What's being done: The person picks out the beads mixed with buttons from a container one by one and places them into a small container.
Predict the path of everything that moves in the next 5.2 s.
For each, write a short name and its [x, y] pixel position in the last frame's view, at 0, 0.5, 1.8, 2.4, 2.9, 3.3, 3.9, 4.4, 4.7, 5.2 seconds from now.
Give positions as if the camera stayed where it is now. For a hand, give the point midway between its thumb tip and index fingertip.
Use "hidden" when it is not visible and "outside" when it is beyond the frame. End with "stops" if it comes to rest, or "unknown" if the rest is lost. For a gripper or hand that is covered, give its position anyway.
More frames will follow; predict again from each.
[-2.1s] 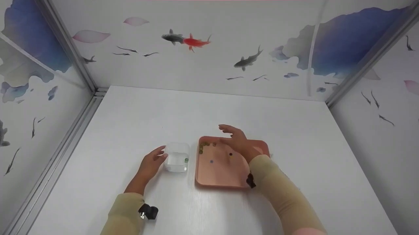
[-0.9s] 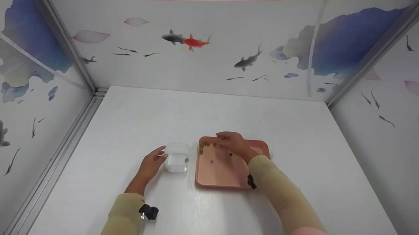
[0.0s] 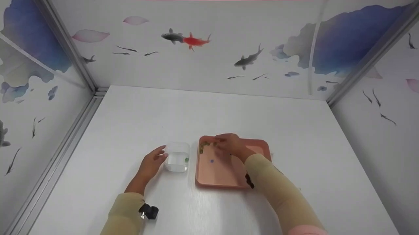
small green translucent bead: [215, 144] [215, 144] [213, 145] [212, 145] [213, 145] [214, 143] [217, 137] stops

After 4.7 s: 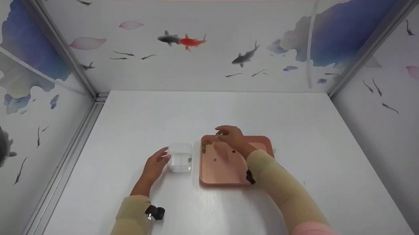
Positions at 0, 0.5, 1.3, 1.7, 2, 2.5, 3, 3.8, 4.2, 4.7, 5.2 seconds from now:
small green translucent bead: [217, 134] [216, 134] [207, 134] [202, 136] [200, 138] [194, 142] [190, 145] [182, 150] [181, 151] hidden hidden
right hand: [219, 133] [218, 132] [209, 133] [206, 134] [204, 136] [197, 139] [193, 143] [186, 148] stops

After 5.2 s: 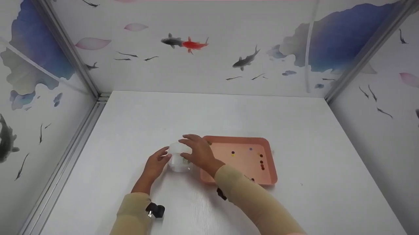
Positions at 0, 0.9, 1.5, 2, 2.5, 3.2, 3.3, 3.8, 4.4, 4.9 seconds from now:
right hand: [184, 147] [193, 144] [204, 140] [209, 137] [212, 136] [214, 135] [213, 136] [212, 140] [209, 144] [208, 146]

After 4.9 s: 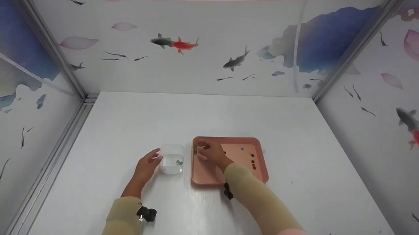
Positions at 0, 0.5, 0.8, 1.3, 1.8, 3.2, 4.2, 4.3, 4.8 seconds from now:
small green translucent bead: [195, 152] [195, 152] [195, 152] [195, 152] [195, 152] [195, 151] [197, 148] [197, 147] [200, 143]
right hand: [200, 146] [201, 148] [200, 149] [200, 149] [199, 149] [198, 148] [200, 145] [200, 144] [205, 139]

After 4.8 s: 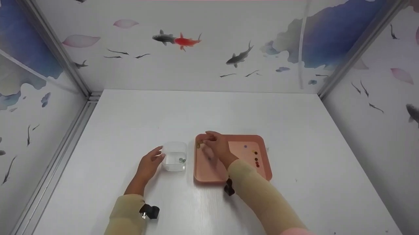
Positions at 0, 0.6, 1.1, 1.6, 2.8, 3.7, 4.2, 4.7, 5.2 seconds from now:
small green translucent bead: [203, 141] [202, 138] [199, 138] [199, 139] [197, 138] [196, 136] [193, 136] [188, 138] [183, 141]
right hand: [208, 137] [207, 134] [204, 133] [204, 133] [202, 134] [201, 133] [197, 133] [192, 135] [187, 138]

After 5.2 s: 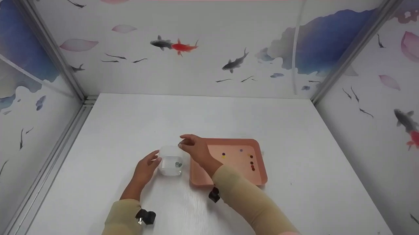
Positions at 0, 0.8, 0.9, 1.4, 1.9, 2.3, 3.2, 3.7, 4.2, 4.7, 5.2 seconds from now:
small green translucent bead: [179, 145] [176, 150] [176, 150] [175, 153] [174, 155] [171, 156] [166, 158] stops
right hand: [183, 142] [179, 147] [179, 148] [177, 151] [176, 154] [175, 155] [184, 148] [194, 143] [200, 139] stops

